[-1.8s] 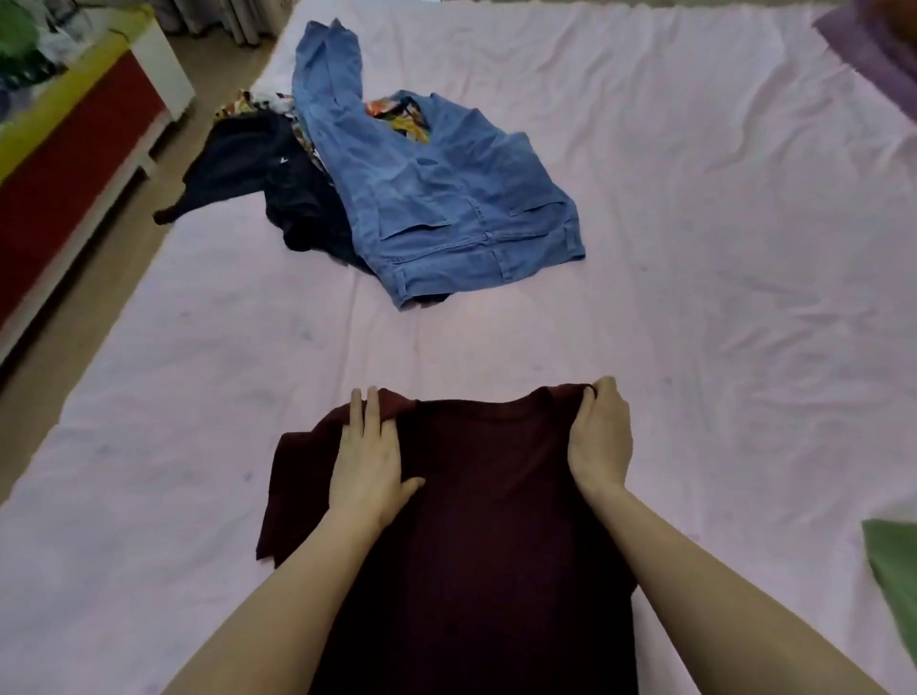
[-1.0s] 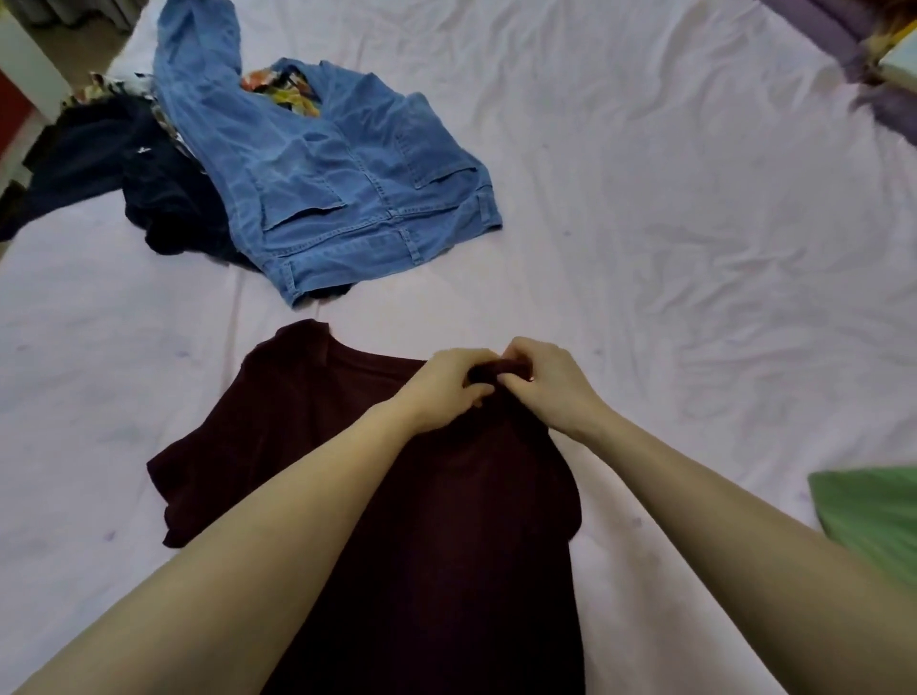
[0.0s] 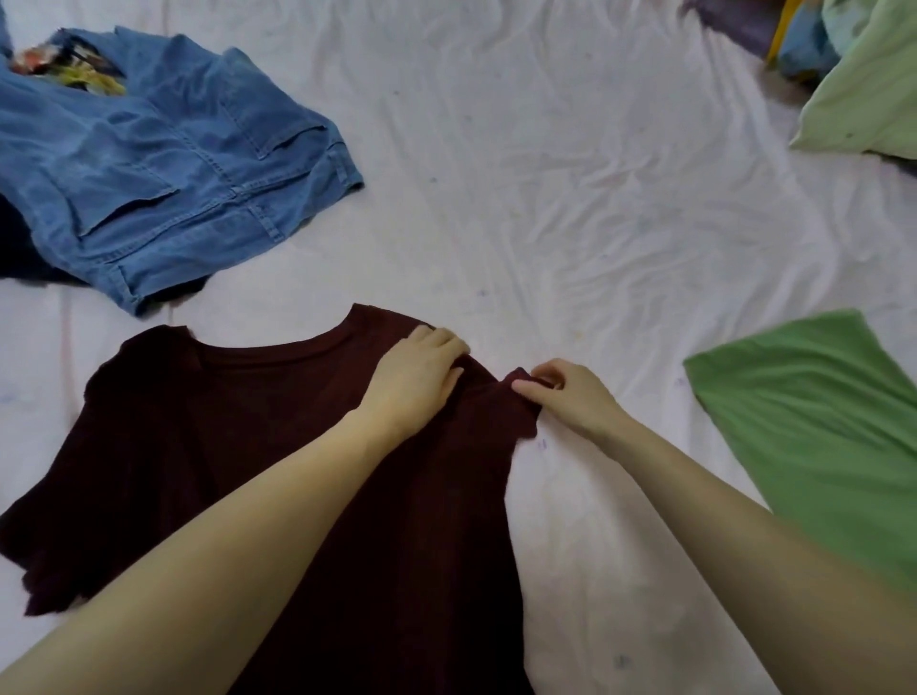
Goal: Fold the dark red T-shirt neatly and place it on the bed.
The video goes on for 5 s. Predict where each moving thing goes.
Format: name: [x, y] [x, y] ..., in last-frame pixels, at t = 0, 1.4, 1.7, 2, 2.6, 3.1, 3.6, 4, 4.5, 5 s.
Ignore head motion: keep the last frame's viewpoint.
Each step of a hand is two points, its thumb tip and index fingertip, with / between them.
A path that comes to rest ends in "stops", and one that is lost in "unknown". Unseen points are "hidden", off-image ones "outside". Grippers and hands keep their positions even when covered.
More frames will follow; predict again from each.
dark red T-shirt: [344, 573] [366, 572] [366, 571] [366, 571] [344, 575] [316, 641] [302, 677] [286, 690] outside outside
left hand: [460, 363]/[467, 342] [495, 358]/[482, 355] [483, 378]/[484, 332] [469, 386]/[452, 337] outside outside outside outside outside outside
right hand: [515, 384]/[529, 387] [547, 420]/[551, 416] [560, 415]/[587, 376] [563, 430]/[585, 397] outside outside outside outside outside outside

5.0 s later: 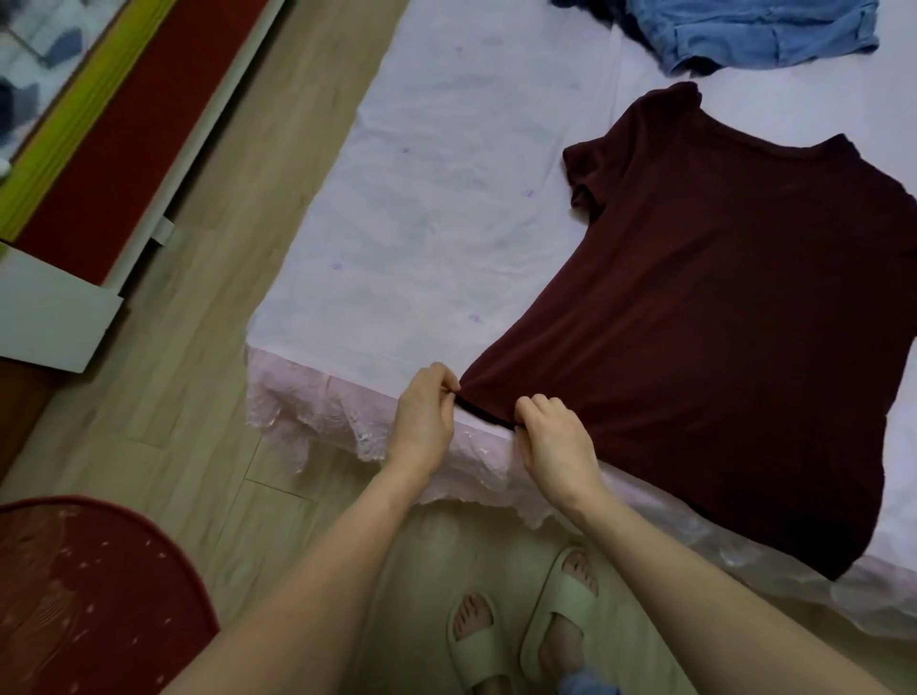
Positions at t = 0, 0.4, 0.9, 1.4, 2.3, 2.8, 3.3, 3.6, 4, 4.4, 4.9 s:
dark red T-shirt: [724, 315] [724, 314] [742, 309] [740, 309] [783, 316] outside outside outside hidden outside [862, 273]
left hand: [442, 394]/[457, 389] [463, 362]/[459, 351] [576, 400]/[601, 414] [605, 430]/[625, 420] [660, 428]/[654, 424] outside unknown
right hand: [527, 428]/[521, 428] [559, 454]/[548, 440] [675, 454]/[666, 451] [741, 519]/[742, 480] outside outside unknown

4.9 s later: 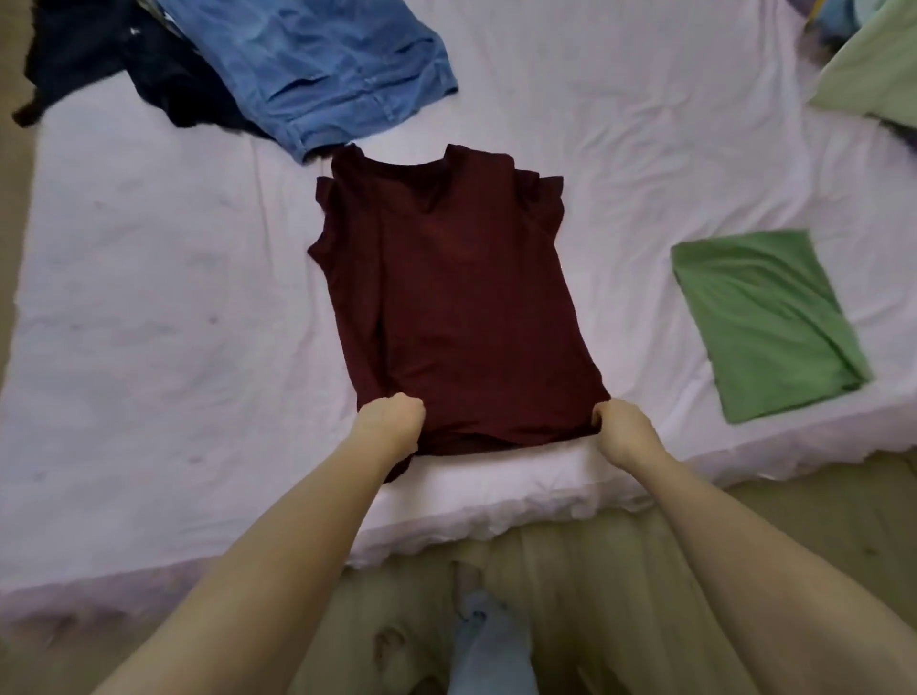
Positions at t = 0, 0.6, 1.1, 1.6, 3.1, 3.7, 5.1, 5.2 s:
dark red T-shirt: [458, 308] [431, 324] [420, 335] [421, 331] [367, 291] [360, 294] [383, 262] [387, 267]
left hand: [405, 434]/[405, 424] [263, 490]/[287, 480] [258, 503]/[275, 494] [269, 324]/[271, 323] [248, 267]/[242, 256] [248, 262]/[229, 242] [282, 151]/[285, 156] [280, 161]/[282, 161]
right hand: [615, 431]/[597, 434] [424, 483]/[419, 452] [421, 485]/[408, 475] [339, 290]/[339, 288] [254, 207]/[263, 206] [285, 214]/[253, 213] [341, 145]/[341, 137] [339, 147]/[339, 136]

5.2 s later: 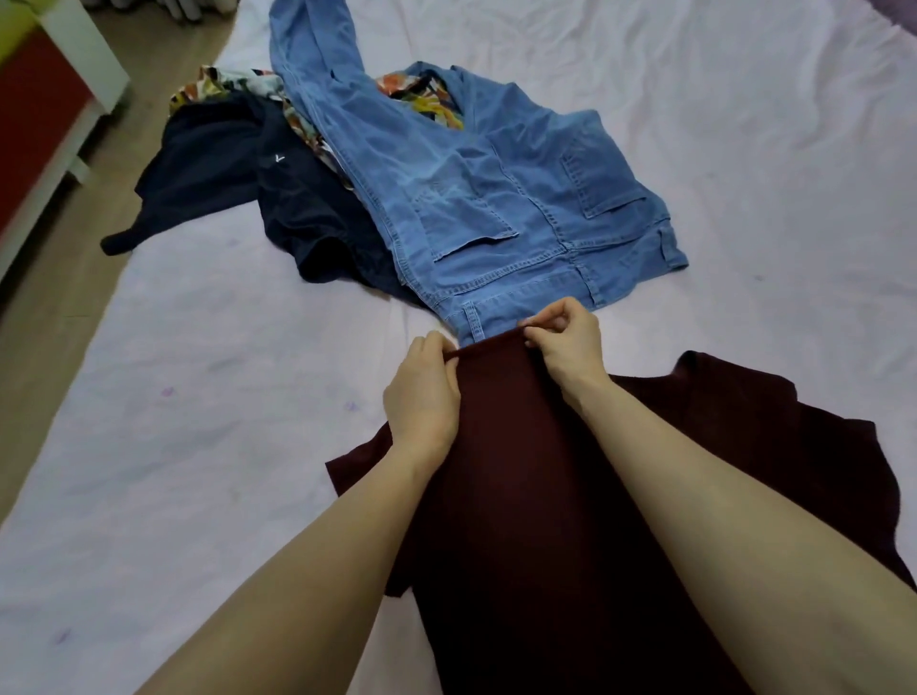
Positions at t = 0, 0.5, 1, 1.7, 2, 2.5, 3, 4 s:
dark red T-shirt: [630, 588] [660, 582] [702, 585] [746, 592] [728, 591] [720, 591] [769, 622] [695, 665]
left hand: [450, 353]/[450, 350] [660, 381]/[650, 354] [730, 365]/[718, 352] [798, 394]/[800, 401] [825, 397]/[816, 397] [832, 453]/[803, 402] [771, 353]/[773, 398] [659, 427]/[669, 385]
right hand: [529, 332]/[540, 323] [739, 366]/[729, 348] [788, 401]/[800, 402] [912, 429]/outside outside outside [904, 506]/[895, 505] [771, 536]/[755, 493]

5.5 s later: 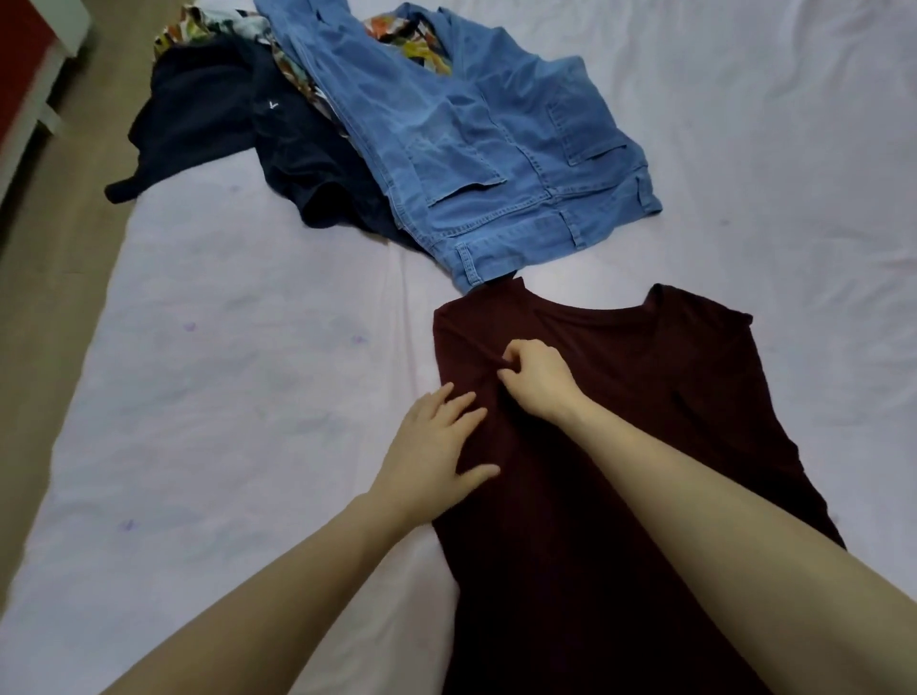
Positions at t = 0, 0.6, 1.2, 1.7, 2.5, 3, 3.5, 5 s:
dark red T-shirt: [623, 516] [625, 548] [625, 548] [631, 552] outside outside [633, 545] [773, 535]
left hand: [498, 456]/[487, 397] [503, 486]/[494, 432] outside outside outside outside [481, 449]/[486, 437] [705, 641]/[684, 623]
right hand: [501, 371]/[502, 369] [602, 478]/[604, 436] outside outside outside outside [805, 434]/[798, 428] outside

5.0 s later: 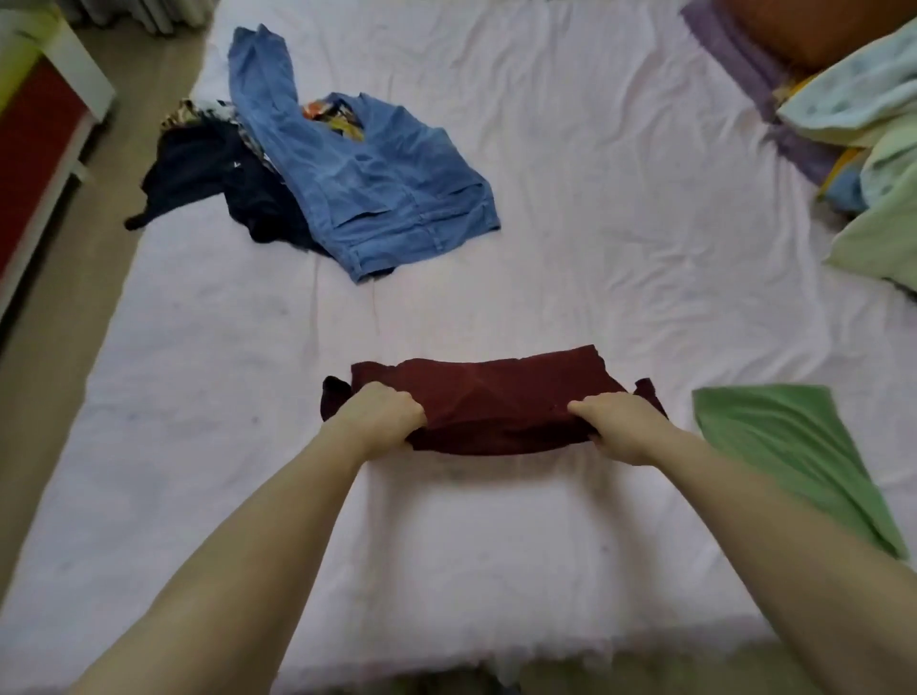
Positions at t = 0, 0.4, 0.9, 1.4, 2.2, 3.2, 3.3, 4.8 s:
dark red T-shirt: [490, 404] [485, 477] [489, 477] [489, 477] [467, 463] [476, 469] [476, 469] [548, 472]
left hand: [409, 430]/[406, 427] [427, 485]/[425, 485] [511, 386]/[506, 372] [453, 377]/[444, 381] [349, 381]/[344, 379] [363, 389]/[355, 406] [362, 392]/[361, 398] [596, 403]/[583, 375]
right hand: [596, 424]/[582, 424] [589, 487]/[581, 494] [564, 387]/[568, 379] [527, 394]/[521, 383] [362, 449]/[382, 433] [353, 535]/[367, 499] [365, 524]/[365, 496] [610, 487]/[627, 487]

